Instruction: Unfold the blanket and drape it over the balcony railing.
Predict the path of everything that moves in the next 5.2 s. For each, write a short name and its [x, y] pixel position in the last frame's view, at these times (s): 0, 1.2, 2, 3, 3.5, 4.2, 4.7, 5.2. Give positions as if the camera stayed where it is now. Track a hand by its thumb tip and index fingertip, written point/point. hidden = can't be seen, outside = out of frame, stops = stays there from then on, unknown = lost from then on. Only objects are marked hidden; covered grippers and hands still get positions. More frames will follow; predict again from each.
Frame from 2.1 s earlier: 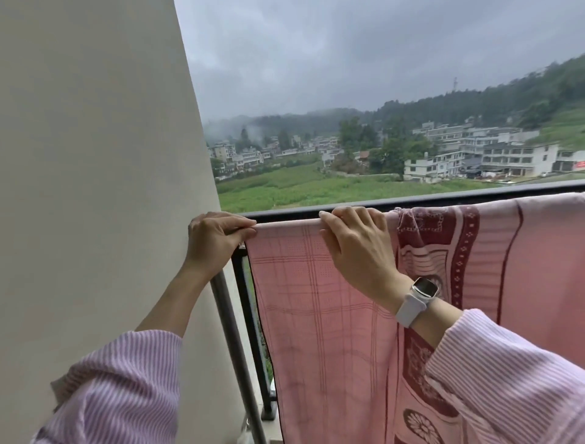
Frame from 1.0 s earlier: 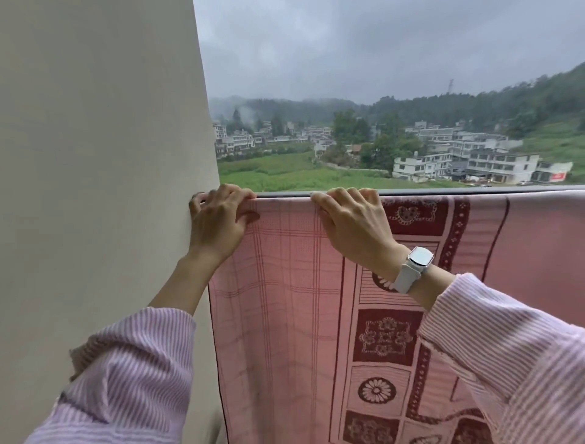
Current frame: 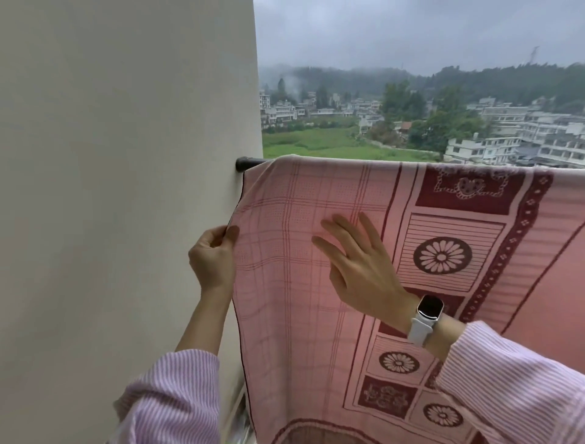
pink patterned blanket: [411, 293] outside outside outside outside outside outside outside
left hand: [233, 227]/[229, 225] outside outside outside outside unknown
right hand: [335, 259]/[317, 237] outside outside outside outside unknown

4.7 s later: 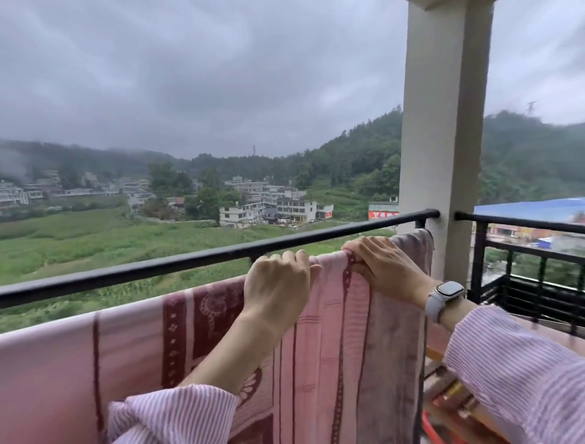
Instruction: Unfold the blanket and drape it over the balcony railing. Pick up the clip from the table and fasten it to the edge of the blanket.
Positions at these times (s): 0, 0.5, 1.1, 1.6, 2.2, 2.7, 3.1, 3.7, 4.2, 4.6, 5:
pink patterned blanket: [265, 362] [295, 310] [349, 336] [354, 324] [360, 322] [322, 324] [369, 318] [369, 318] [369, 318] [369, 318] [377, 349]
white plastic clip: hidden hidden hidden hidden hidden hidden outside outside [568, 393] [502, 384] [449, 375]
left hand: [322, 258]/[303, 253] [395, 239]/[389, 236] [427, 234]/[407, 224] [433, 230]/[415, 229] [433, 223]/[423, 225] [454, 272]/[452, 257] [507, 389]/[500, 371] [578, 417]/[565, 399] [555, 394]/[535, 383] [497, 386]/[491, 381] [444, 392]/[441, 392]
right hand: [346, 264]/[343, 249] [413, 232]/[403, 226] [431, 218]/[439, 219] [432, 231]/[431, 235] [434, 229]/[429, 227] [441, 257]/[430, 258] [549, 398]/[538, 390] outside [576, 391]/[567, 389] [507, 385]/[495, 381] [451, 376]/[445, 377]

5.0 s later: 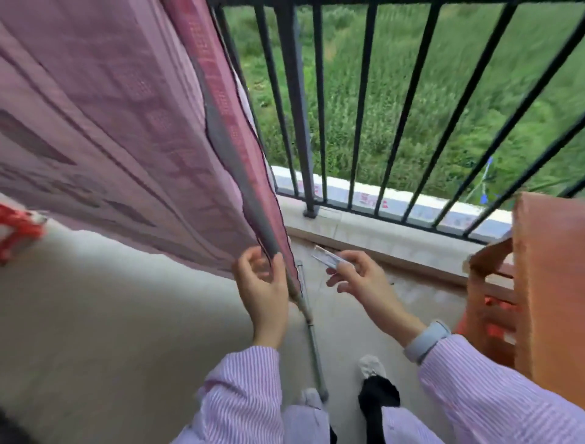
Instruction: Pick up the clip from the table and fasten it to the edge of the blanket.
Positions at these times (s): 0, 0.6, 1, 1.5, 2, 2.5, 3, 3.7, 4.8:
pink patterned blanket: [137, 128] [67, 101] [76, 101] [58, 101] [65, 95] [81, 100] [75, 103] [86, 108] [160, 167]
white plastic clip: [329, 258] [290, 161] [281, 147] [266, 153] [267, 152] [301, 150] [300, 132] [301, 142] [267, 167]
left hand: [276, 254]/[261, 248] [270, 216]/[273, 227] [268, 197]/[263, 193] [250, 198]/[264, 201] [257, 201]/[257, 193] [276, 189]/[256, 180] [258, 190]/[239, 168] [272, 191]/[268, 182] [371, 300]/[359, 271]
right hand: [336, 262]/[332, 257] [296, 165]/[284, 170] [288, 152]/[260, 168] [269, 168]/[258, 137] [242, 167]/[255, 169] [270, 163]/[267, 173] [288, 160]/[269, 125] [310, 156]/[299, 139] [400, 288]/[401, 258]

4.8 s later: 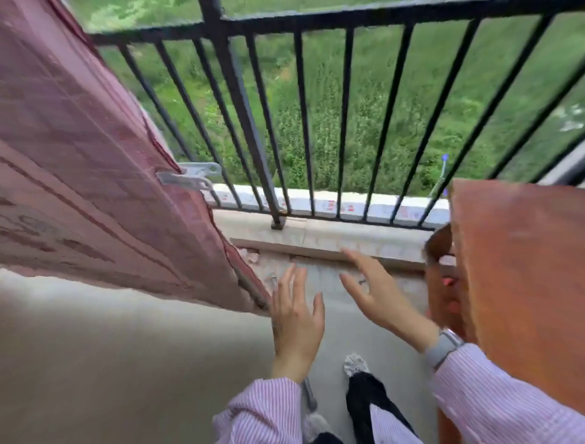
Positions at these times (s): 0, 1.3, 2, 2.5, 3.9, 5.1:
pink patterned blanket: [91, 192] [91, 192] [125, 206] [126, 207] [135, 213] [131, 210]
white plastic clip: hidden [425, 355] [280, 253] [246, 251] [278, 280] [268, 278]
left hand: [317, 291]/[304, 266] [420, 351]/[424, 336] [246, 262]/[224, 267] [234, 280]/[239, 283] [241, 274]/[249, 284] [248, 266]/[253, 274]
right hand: [337, 274]/[339, 248] [409, 356]/[426, 317] [278, 266]/[276, 262] [238, 257]/[251, 258] [273, 293]/[276, 277] [273, 279]/[276, 275]

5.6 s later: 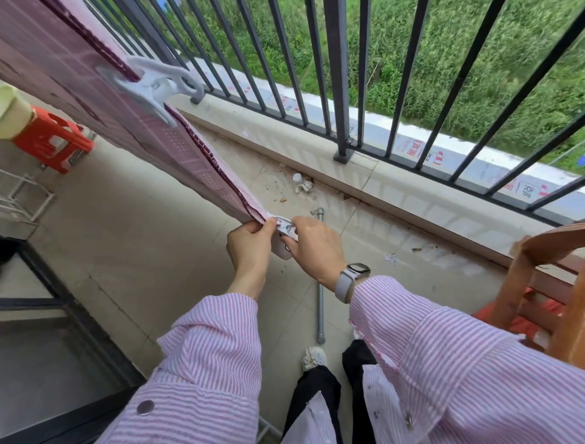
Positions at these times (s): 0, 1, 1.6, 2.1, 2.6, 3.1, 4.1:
pink patterned blanket: [119, 105] outside stops
white plastic clip: hidden outside outside [150, 279] outside outside outside
left hand: [271, 218]/[277, 225] outside outside/[455, 425] [123, 303]/[126, 290] outside outside outside
right hand: [283, 232]/[293, 221] outside outside [127, 283]/[164, 270] outside outside outside

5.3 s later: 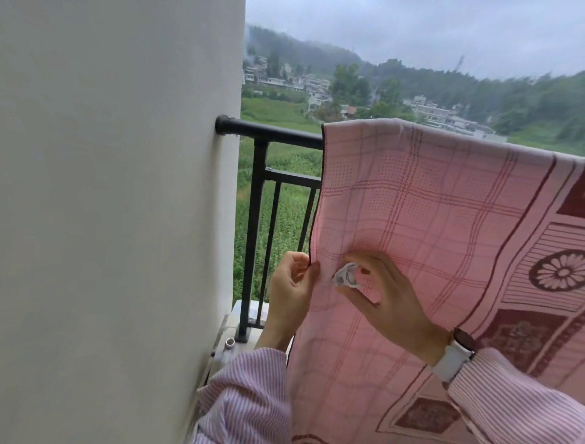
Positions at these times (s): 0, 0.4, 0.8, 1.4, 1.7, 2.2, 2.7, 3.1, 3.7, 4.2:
pink patterned blanket: [448, 265] [436, 273] [440, 277] [434, 274] [433, 294] [431, 291] [432, 299] [438, 278] stops
white plastic clip: [346, 276] [358, 265] [358, 265] [345, 271] [328, 235] [301, 234] [310, 241] [313, 243] hidden hidden
left hand: [318, 262]/[313, 264] [320, 280]/[318, 267] [315, 263]/[313, 251] [307, 262]/[306, 258] [298, 264]/[302, 264] [297, 268]/[297, 265] [299, 272]/[301, 268] [367, 325]/[346, 298] outside outside
right hand: [340, 280]/[346, 253] [334, 256]/[337, 246] [334, 258]/[343, 262] [324, 277]/[309, 244] [306, 261]/[305, 224] [297, 248]/[291, 220] [303, 258]/[294, 221] [423, 307]/[409, 279] outside outside

